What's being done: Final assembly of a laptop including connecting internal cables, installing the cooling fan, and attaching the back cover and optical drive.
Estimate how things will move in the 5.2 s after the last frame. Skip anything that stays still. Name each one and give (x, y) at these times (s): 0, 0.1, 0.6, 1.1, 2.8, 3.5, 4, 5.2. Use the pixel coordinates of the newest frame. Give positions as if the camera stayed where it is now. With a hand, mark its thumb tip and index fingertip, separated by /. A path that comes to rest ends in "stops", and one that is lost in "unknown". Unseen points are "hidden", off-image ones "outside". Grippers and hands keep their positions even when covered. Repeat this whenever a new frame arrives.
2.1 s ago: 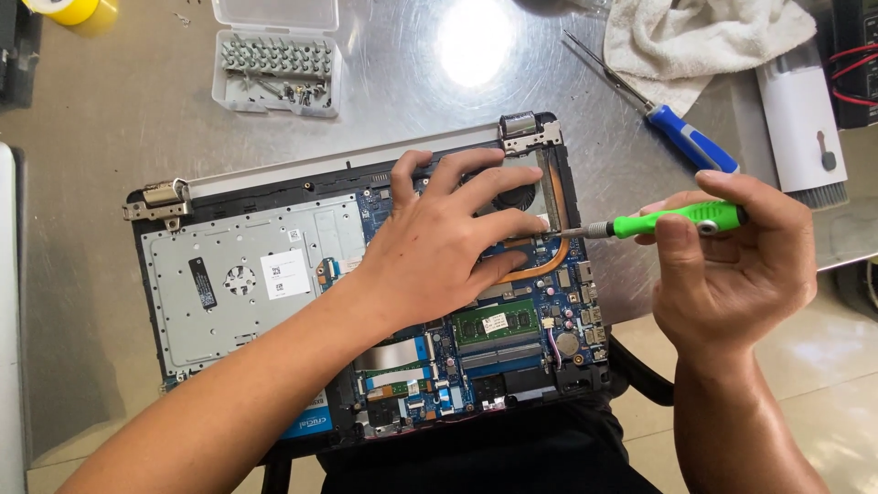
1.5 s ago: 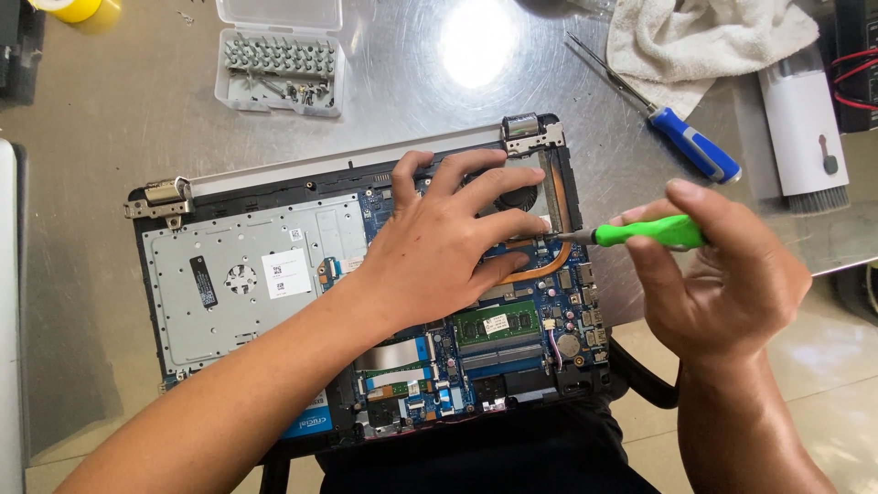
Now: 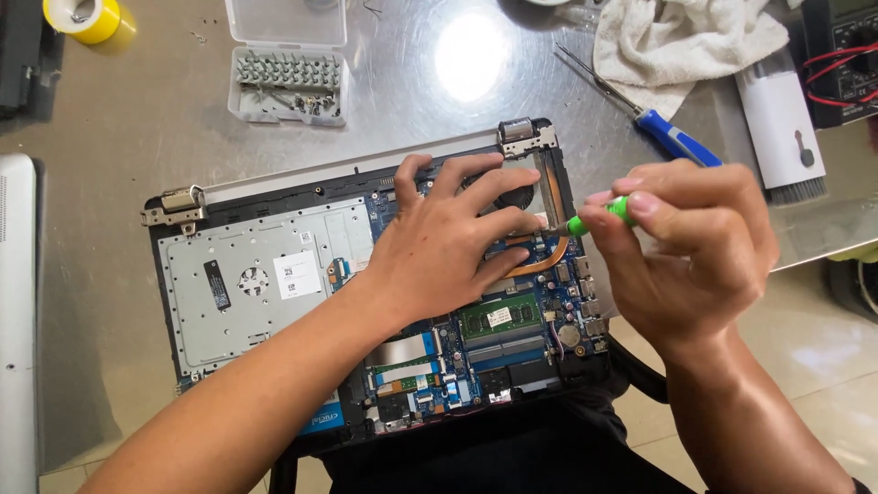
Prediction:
green screwdriver: (593, 217) (591, 210) (619, 223) (593, 226) (599, 202) (617, 231) stops
silver laptop back cover: (15, 322) (15, 322) (15, 322) (15, 322) outside outside (389, 270) (406, 302)
left hand: (520, 254)/(533, 230) (520, 251)/(532, 230) (521, 251)/(533, 229) (519, 254)/(531, 230) outside outside (156, 471)/(174, 394) (223, 316)/(125, 231)
right hand: (590, 203)/(641, 218) (616, 203)/(639, 194) (606, 196)/(652, 217) (602, 202)/(625, 199) (631, 206)/(640, 196) (637, 201)/(661, 176) (560, 332)/(619, 215) (513, 271)/(551, 162)

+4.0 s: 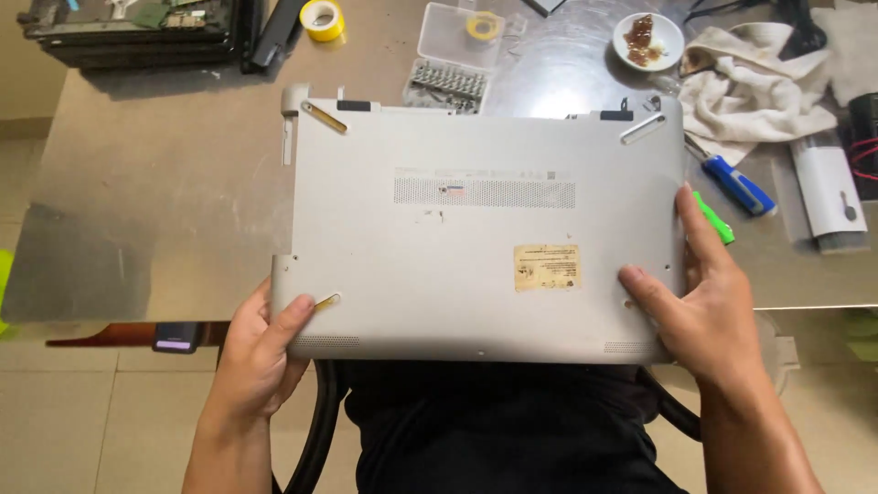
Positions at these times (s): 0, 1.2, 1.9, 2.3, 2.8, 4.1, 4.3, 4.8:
silver laptop back cover: (480, 233) (490, 209) (459, 249) (460, 247) (469, 233) (490, 265) (489, 260) (504, 270)
laptop: (480, 245) (480, 245) (469, 257) (469, 251) (478, 233) (500, 267) (499, 261) (519, 281)
left hand: (308, 296)/(320, 262) (376, 210)/(336, 137) (434, 289)/(420, 172) (405, 383)/(433, 295) (330, 330)/(279, 304) (306, 314)/(303, 342) (305, 301)/(324, 309) (344, 316)/(335, 276)
right hand: (628, 271)/(686, 194) (592, 233)/(635, 157) (536, 253)/(567, 159) (558, 287)/(586, 224) (615, 275)/(654, 230) (685, 312)/(673, 352) (684, 306)/(668, 314) (702, 343)/(683, 278)

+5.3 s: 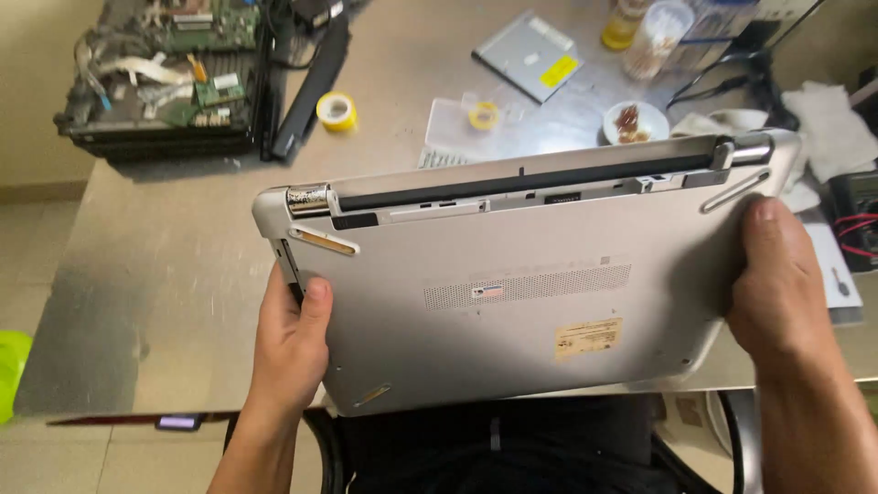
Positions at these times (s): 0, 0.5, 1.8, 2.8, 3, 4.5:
silver laptop back cover: (521, 295) (507, 277) (540, 283) (458, 251) (458, 249) (551, 279)
laptop: (521, 277) (506, 250) (529, 257) (465, 229) (468, 228) (550, 257)
left hand: (318, 279)/(327, 244) (267, 233)/(255, 194) (624, 277)/(574, 155) (849, 173)/(747, 148) (856, 175)/(750, 151) (363, 329)/(311, 279)
right hand: (765, 211)/(743, 246) (855, 168)/(787, 169) outside/(827, 170) (815, 196)/(755, 235) (821, 219)/(762, 248) (745, 231)/(746, 249)

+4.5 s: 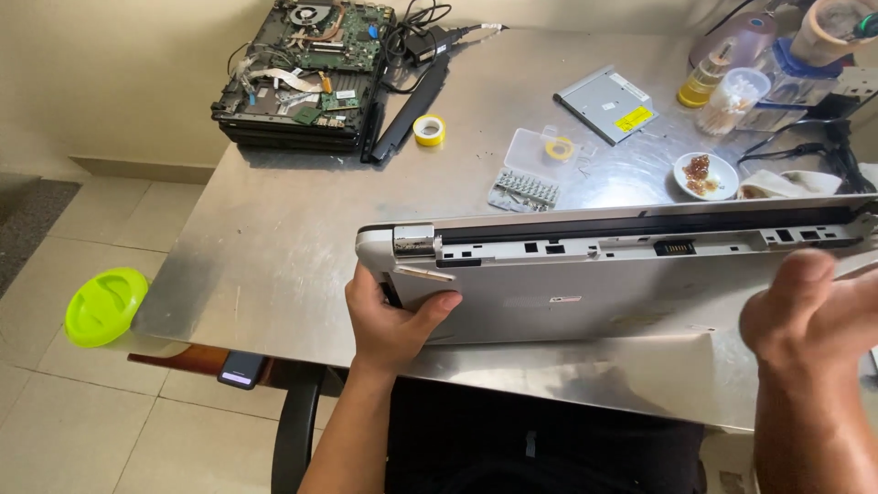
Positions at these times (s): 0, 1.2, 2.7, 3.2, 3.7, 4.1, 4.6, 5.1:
silver laptop back cover: (617, 291) (564, 282) (566, 331) stops
laptop: (617, 272) (564, 274) (566, 328) stops
slim optical drive: (606, 104) (606, 104) hidden hidden (604, 46) (443, 202) (390, 228) (355, 271)
left hand: (453, 296)/(413, 251) (431, 363)/(414, 322) (429, 349)/(394, 317) (437, 358)/(394, 343) (369, 278)/(349, 245) (383, 200)/(398, 185) (345, 235)/(351, 234) (318, 274)/(322, 260)
right hand: (817, 262)/(817, 268) (561, 141)/(584, 178) unknown

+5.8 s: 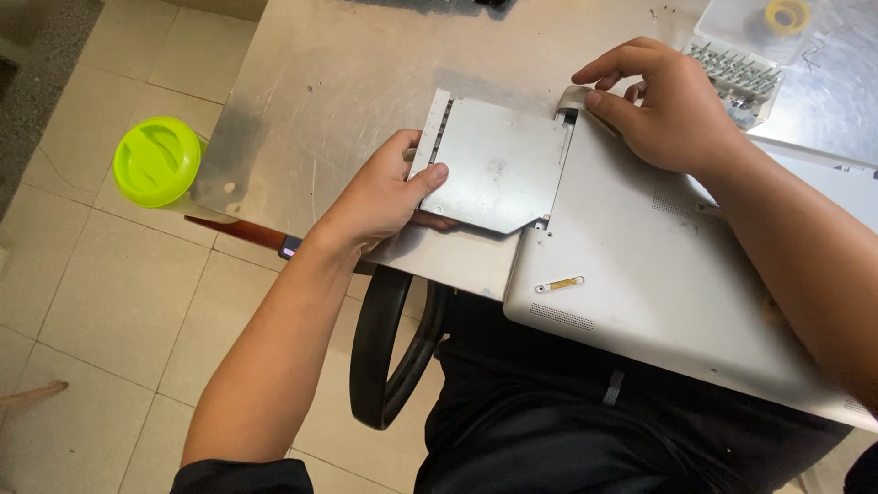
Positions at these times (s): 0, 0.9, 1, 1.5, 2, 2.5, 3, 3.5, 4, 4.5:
slim optical drive: (495, 165) (498, 155) (495, 154) (502, 149) (486, 156) (481, 147) (498, 150) (476, 96) (501, 119) (498, 139)
left hand: (443, 167)/(438, 144) (454, 159)/(450, 137) (452, 158)/(452, 139) (484, 189)/(439, 82) (446, 224)/(438, 71) (436, 219)/(444, 80) (460, 141)/(454, 90) (423, 110)/(401, 68) (404, 103)/(414, 59) (437, 124)/(440, 90)
right hand: (591, 94)/(579, 81) (613, 79)/(596, 73) (611, 74)/(598, 68) (601, 92)/(587, 77) (495, 237)/(475, 101) (495, 231)/(479, 94) (523, 204)/(504, 76) (649, 68)/(624, 55) (564, 120)/(554, 37) (535, 145)/(526, 81)

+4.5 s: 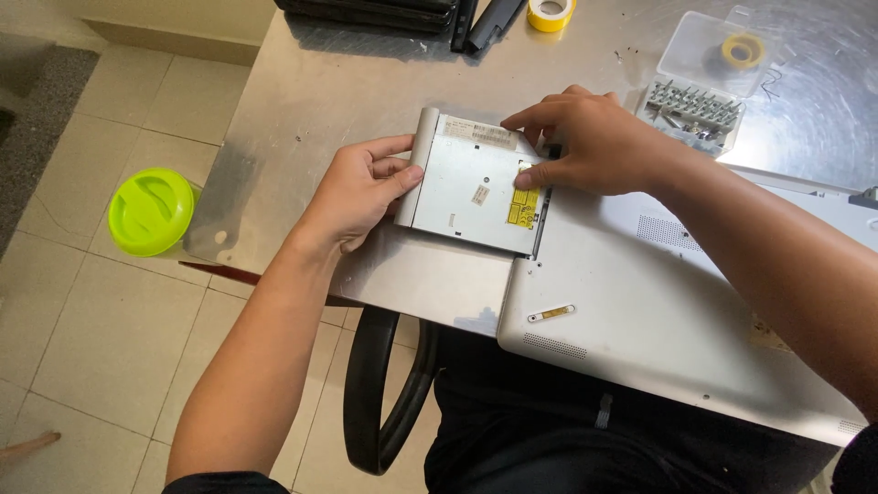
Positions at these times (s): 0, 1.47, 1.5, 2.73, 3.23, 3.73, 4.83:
silver laptop back cover: (693, 288) (693, 288) (693, 288) (693, 288) (693, 288) hidden (728, 280)
laptop: (693, 284) (693, 284) (693, 284) (693, 284) (693, 284) hidden (730, 274)
slim optical drive: (479, 181) (517, 195) (516, 198) (519, 205) (543, 188) (561, 182) (576, 160)
left hand: (420, 171)/(421, 138) (532, 215)/(463, 148) (528, 207)/(460, 150) (476, 200)/(469, 157) (596, 264)/(517, 176) (596, 211)/(533, 123) (601, 181)/(557, 129)
right hand: (515, 186)/(502, 126) (559, 123)/(547, 110) (558, 129)/(545, 114) (867, 327)/outside (864, 325)/outside unknown

